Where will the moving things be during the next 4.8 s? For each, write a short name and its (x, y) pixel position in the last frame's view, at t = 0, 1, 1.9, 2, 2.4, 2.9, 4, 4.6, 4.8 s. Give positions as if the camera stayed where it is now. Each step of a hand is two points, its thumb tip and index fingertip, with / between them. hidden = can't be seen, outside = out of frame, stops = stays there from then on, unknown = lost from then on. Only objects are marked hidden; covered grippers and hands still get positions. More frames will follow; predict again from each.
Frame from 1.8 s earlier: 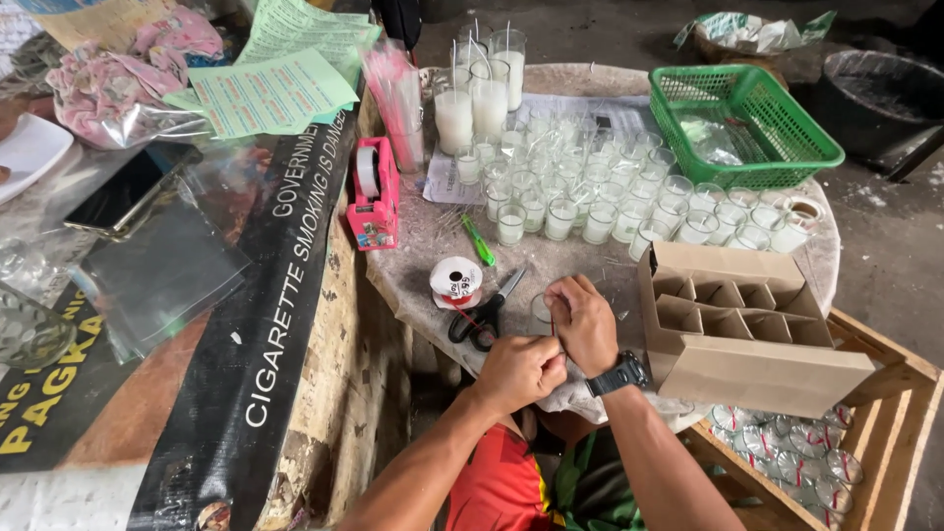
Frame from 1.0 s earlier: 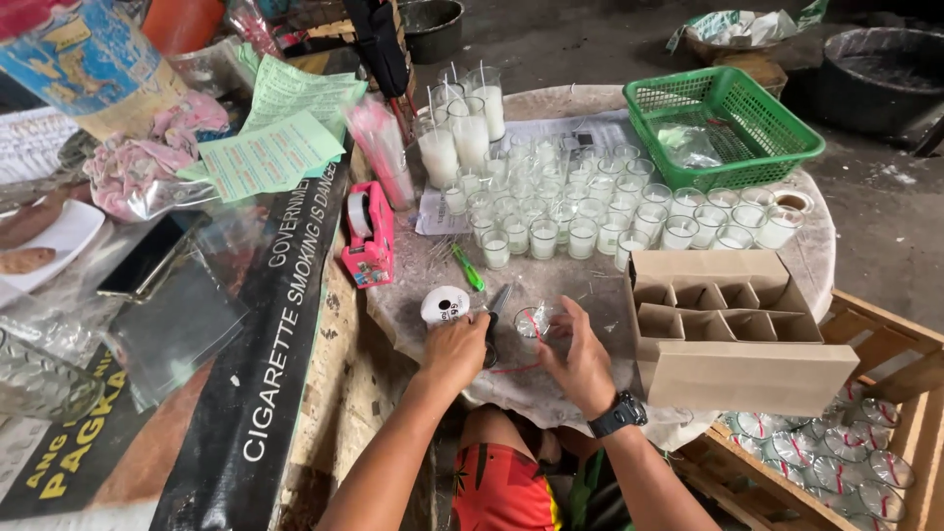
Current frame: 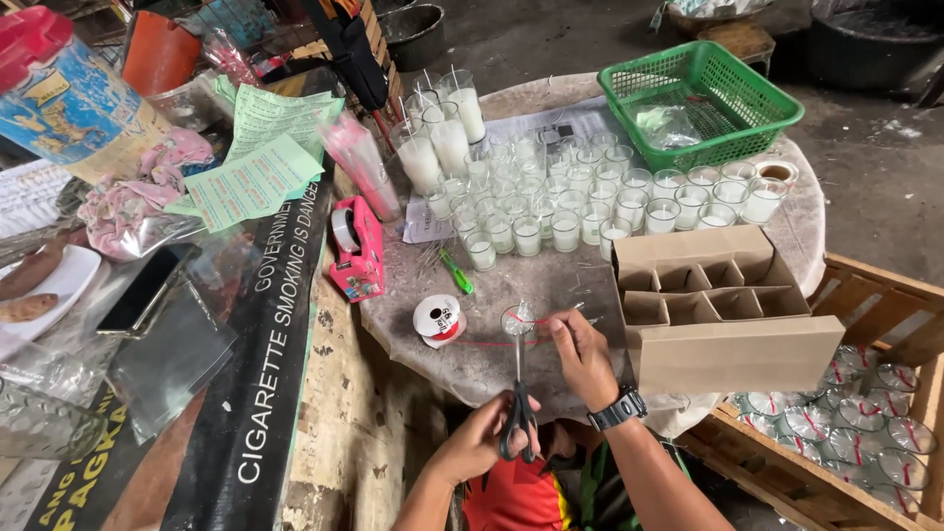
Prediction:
black-handled scissors: (519, 392) (504, 366) (535, 387) (535, 388) (546, 388) (542, 369) (485, 359) (503, 336) (504, 331)
left hand: (531, 430)/(538, 412) (518, 393)/(505, 383) (535, 420)/(551, 396) (538, 423)/(550, 397) (549, 435)/(549, 407) (532, 395)/(555, 375) (474, 403)/(469, 357) (489, 362)/(490, 332) (478, 342)/(486, 334)
right hand: (557, 322)/(547, 331) (543, 331)/(541, 314) (570, 323)/(562, 317) (571, 326)/(566, 325) (571, 342)/(567, 358) (573, 344)/(568, 357) (537, 317)/(532, 311) (538, 315)/(536, 310) (539, 311)/(541, 308)

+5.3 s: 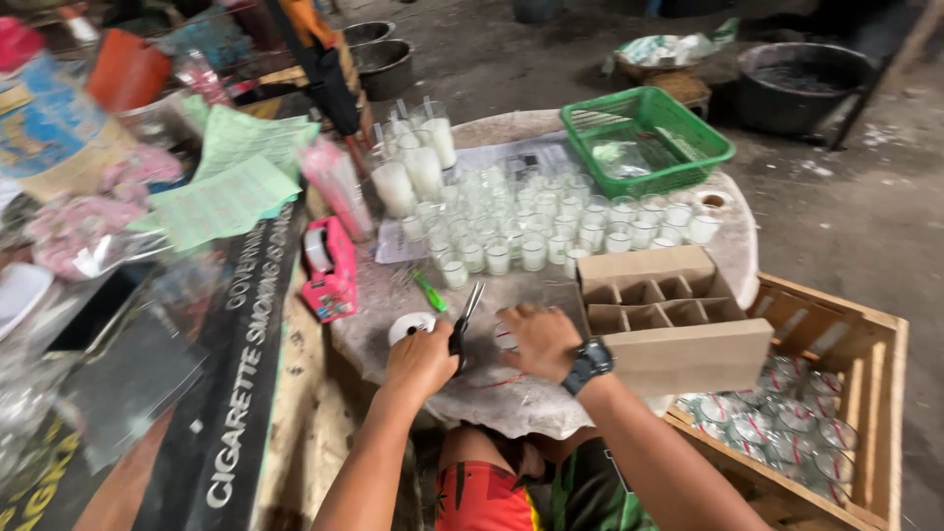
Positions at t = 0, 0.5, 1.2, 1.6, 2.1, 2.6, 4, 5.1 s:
small glass candle: (509, 338) (620, 252) (602, 299) stops
small glass candle: (454, 273) (454, 273) (454, 273) (454, 273) (455, 271) (521, 337) (509, 307) (509, 307)
clear plastic wrapper: hidden hidden hidden hidden hidden (512, 320) (510, 300) (510, 300)
left hand: (452, 355)/(444, 338) (476, 361)/(454, 352) (478, 365)/(460, 335) (475, 360)/(457, 344) (463, 283)/(450, 258) (508, 344)/(505, 338) (462, 314)/(458, 324) (377, 313)/(395, 314)
right hand: (501, 364)/(502, 320) (612, 270)/(621, 219) (603, 270)/(602, 246) (513, 362)/(507, 351) (507, 359)/(499, 361) (511, 355)/(533, 308) (490, 321)/(481, 312) (529, 280)/(524, 279)

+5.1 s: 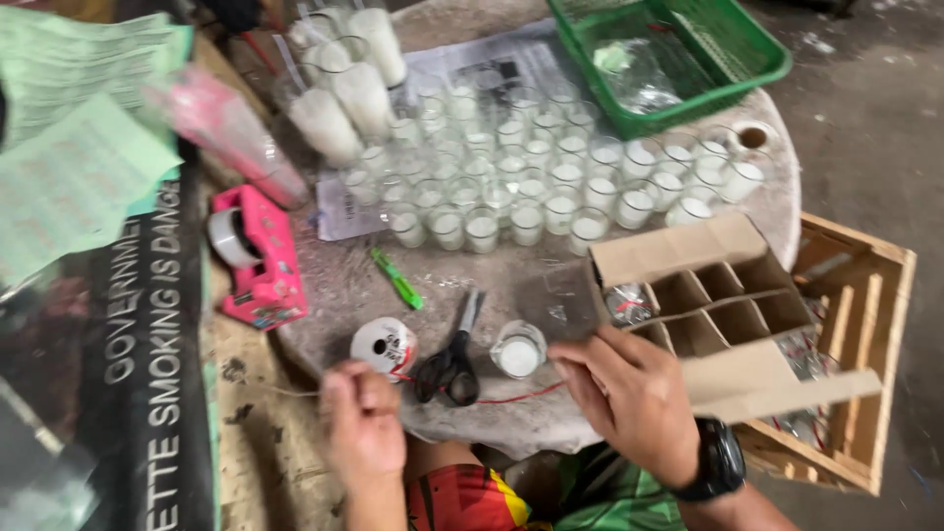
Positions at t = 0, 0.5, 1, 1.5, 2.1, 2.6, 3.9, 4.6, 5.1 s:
small glass candle: (518, 351) (521, 362) (519, 365) (511, 370) (505, 375) (508, 387) (513, 390) stops
clear plastic wrapper: (519, 344) (522, 357) (518, 361) (510, 367) (504, 370) (506, 385) (514, 376) stops
left hand: (335, 385)/(361, 373) (520, 382)/(516, 362) (507, 378)/(506, 376) (511, 392)/(497, 333) (515, 384)/(500, 363) (505, 369)/(493, 380) (508, 373)/(504, 385) (506, 372)/(500, 382) (514, 383)/(506, 376)
right hand: (562, 362)/(552, 355) (529, 389)/(547, 324) (521, 386)/(535, 333) (513, 396)/(510, 340) (527, 363)/(514, 362) (512, 384)/(509, 362) (523, 382)/(513, 352) (529, 378)/(516, 352) (526, 372)/(519, 366)

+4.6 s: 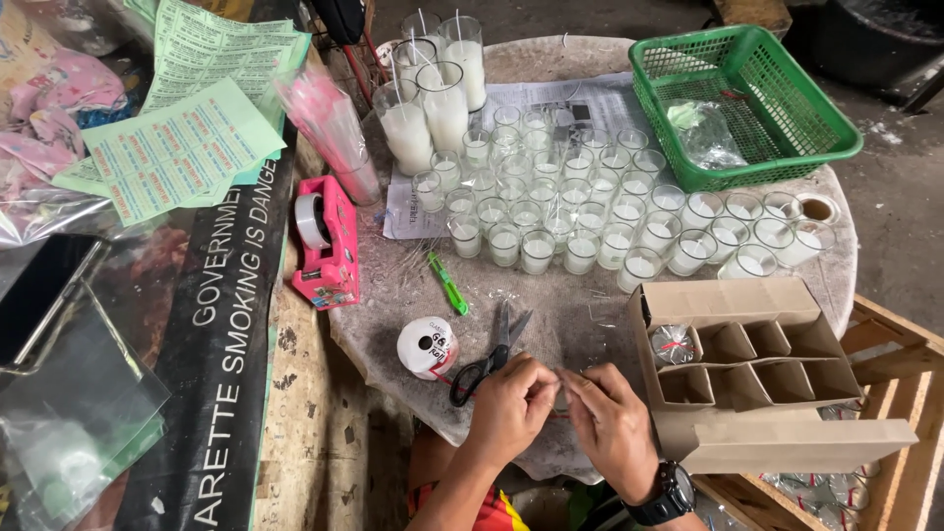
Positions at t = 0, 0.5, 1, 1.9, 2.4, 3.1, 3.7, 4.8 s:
small glass candle: (559, 400) (559, 401) (561, 403) (545, 404) (578, 447) (580, 414) (564, 424) (569, 351)
clear plastic wrapper: (561, 386) (561, 387) (563, 390) (544, 393) (586, 444) (584, 410) (564, 417) (588, 355)
left hand: (552, 381)/(545, 391) (559, 393)/(552, 386) (556, 385)/(547, 395) (538, 390)/(543, 389) (476, 333)/(473, 334) (474, 363)/(465, 376) (557, 381)/(538, 386) (591, 394)/(569, 406)
right hand: (573, 392)/(563, 366) (570, 387)/(565, 380) (572, 398)/(563, 375) (555, 391)/(549, 372) (606, 438)/(587, 424) (579, 405)/(569, 396) (579, 415)/(559, 408) (618, 351)/(611, 352)

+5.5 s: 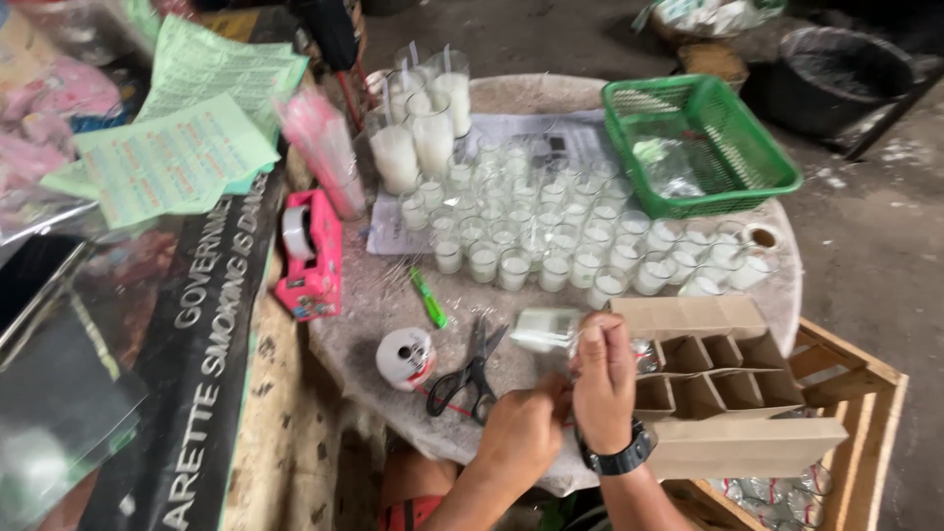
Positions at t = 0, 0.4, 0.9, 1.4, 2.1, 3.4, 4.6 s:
small glass candle: (543, 330) (527, 340) (523, 395) (515, 385) stops
clear plastic wrapper: (565, 336) (546, 345) (528, 389) (516, 380) stops
left hand: (561, 406)/(565, 392) (521, 394)/(527, 407) (535, 417)/(533, 451) (503, 405)/(505, 431) (465, 358)/(461, 349) (511, 374)/(501, 380) (515, 364)/(492, 365)
right hand: (591, 329)/(579, 341) (564, 342)/(557, 353) (537, 372)/(544, 384) (527, 375)/(524, 359) (521, 376)/(511, 376) (529, 373)/(518, 372) (559, 420)/(555, 445)

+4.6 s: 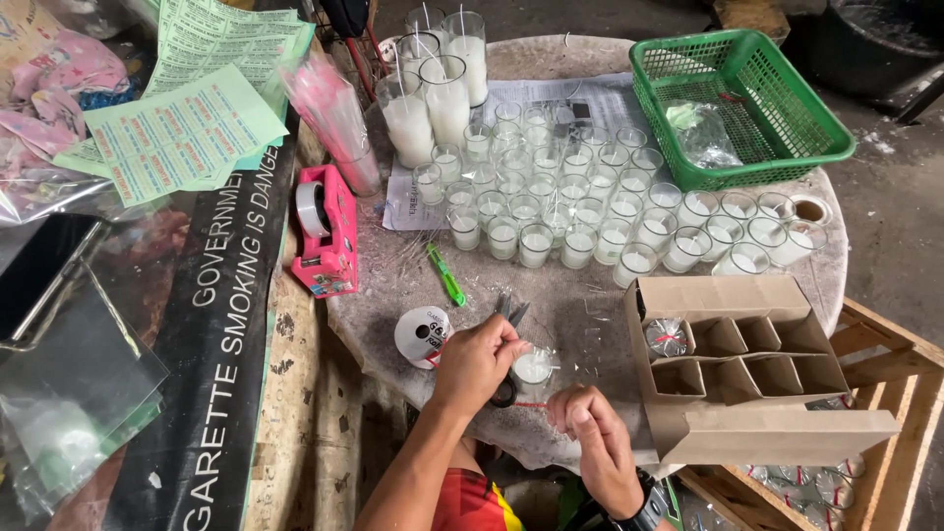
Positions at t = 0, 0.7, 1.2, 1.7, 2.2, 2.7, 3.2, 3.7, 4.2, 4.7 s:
black-handled scissors: (506, 327) (506, 327) (506, 327) (506, 327) (506, 327) (506, 327) (506, 327) (506, 327) (488, 364) (484, 368)
left hand: (533, 346)/(509, 347) (517, 328)/(508, 294) (539, 339)/(539, 344) (535, 338)/(538, 339) (531, 350)/(525, 361) (530, 356)/(523, 362) (535, 373)/(527, 368) (523, 327)/(510, 335) (494, 390)/(476, 351) (481, 386)/(483, 351)
right hand: (581, 409)/(576, 434) (520, 529)/(518, 490) (568, 387)/(533, 380) (537, 379)/(531, 377) (547, 369)/(546, 365) (557, 365)/(553, 359) (545, 380)/(544, 378) (571, 436)/(567, 437) (577, 397)/(577, 401) (555, 373)/(564, 371)

